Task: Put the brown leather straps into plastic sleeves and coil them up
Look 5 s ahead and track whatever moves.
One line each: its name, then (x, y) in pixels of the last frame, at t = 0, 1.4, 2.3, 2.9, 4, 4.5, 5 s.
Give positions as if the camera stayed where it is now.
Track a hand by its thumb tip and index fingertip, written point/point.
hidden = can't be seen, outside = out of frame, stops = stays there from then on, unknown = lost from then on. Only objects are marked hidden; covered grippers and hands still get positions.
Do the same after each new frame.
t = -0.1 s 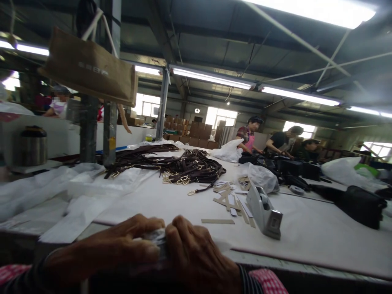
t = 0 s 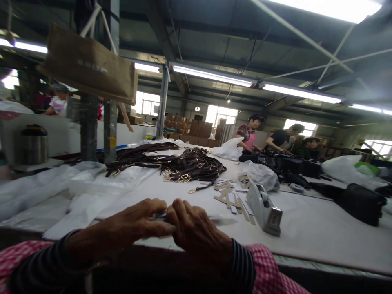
brown leather strap in plastic sleeve: (163, 217) (176, 207) (176, 206) (176, 208) (175, 205) stops
left hand: (162, 232)/(167, 222) (176, 215)/(178, 214) (175, 215)/(173, 215) (175, 215)/(177, 212) (177, 212)/(173, 214) stops
right hand: (178, 219)/(172, 219) (180, 216)/(178, 212) (175, 192)/(170, 187) (174, 200)/(174, 200) (189, 212)/(190, 212) (177, 212)/(177, 212) (190, 218)/(189, 218)

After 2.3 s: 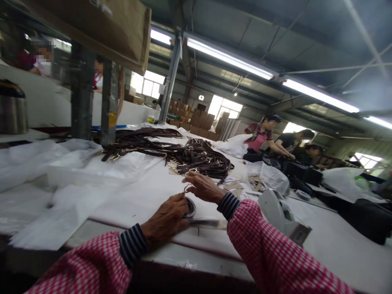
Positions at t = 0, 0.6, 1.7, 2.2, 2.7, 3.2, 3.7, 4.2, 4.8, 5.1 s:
right hand: (187, 190)/(181, 184) (186, 200)/(186, 200) (205, 218)/(206, 218) (189, 214)/(190, 215) (205, 223)/(204, 223) (192, 217)/(192, 220) (190, 221)/(192, 214) (194, 217)/(189, 215) (221, 204)/(219, 203) (256, 213)/(253, 217)

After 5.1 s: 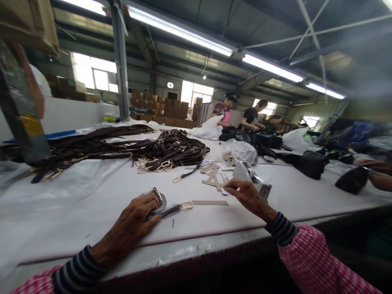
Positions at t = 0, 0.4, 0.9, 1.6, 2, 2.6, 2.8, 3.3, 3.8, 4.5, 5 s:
brown leather strap in plastic sleeve: (158, 204) (156, 204) (157, 204) (155, 204) (155, 205) (156, 204) (156, 204) (156, 204) (154, 204) (136, 199) (136, 200)
beige and white paper strip: hidden hidden hidden hidden hidden hidden hidden hidden (211, 171) (156, 209) (173, 208)
left hand: (159, 212)/(156, 216) (160, 214)/(159, 211) (158, 214)/(158, 214) (156, 214)/(154, 217) (156, 213)/(153, 217) (158, 213)/(154, 216) (156, 214)/(153, 217) (157, 213)/(154, 216) (157, 211)/(150, 215) (138, 188)/(142, 193) (140, 190)/(147, 189)
right hand: (225, 188)/(224, 192) (221, 184)/(218, 185) (211, 184)/(210, 186) (208, 187)/(209, 190) (208, 186)/(208, 188) (209, 184)/(208, 188) (209, 184)/(208, 187) (211, 185)/(210, 186) (211, 163)/(210, 165) (164, 210)/(164, 212) (150, 202)/(148, 206)

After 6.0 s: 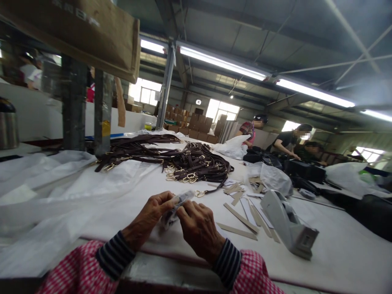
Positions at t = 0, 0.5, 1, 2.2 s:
brown leather strap in plastic sleeve: (173, 210) (176, 208) (180, 210) (180, 217)
beige and white paper strip: (197, 219) (179, 211) (192, 213) (190, 228)
left hand: (180, 200)/(176, 207) (181, 199)/(175, 208) (185, 210)/(176, 216) (185, 225)/(194, 222)
right hand: (182, 213)/(178, 217) (189, 215)/(182, 218) (189, 225)/(180, 227) (184, 218)/(184, 220)

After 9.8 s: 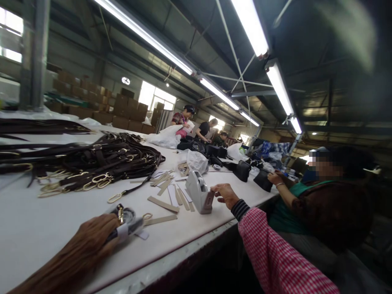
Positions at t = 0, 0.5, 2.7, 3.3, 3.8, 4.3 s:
brown leather strap in plastic sleeve: (124, 222) hidden (91, 227) (102, 219) hidden hidden
beige and white paper strip: (127, 231) hidden (97, 214) hidden hidden hidden
right hand: (210, 185)/(211, 187) (213, 192)/(216, 196) (99, 212)/(103, 223) (117, 211)/(107, 202) (118, 209)/(122, 191) (117, 213)/(117, 211)

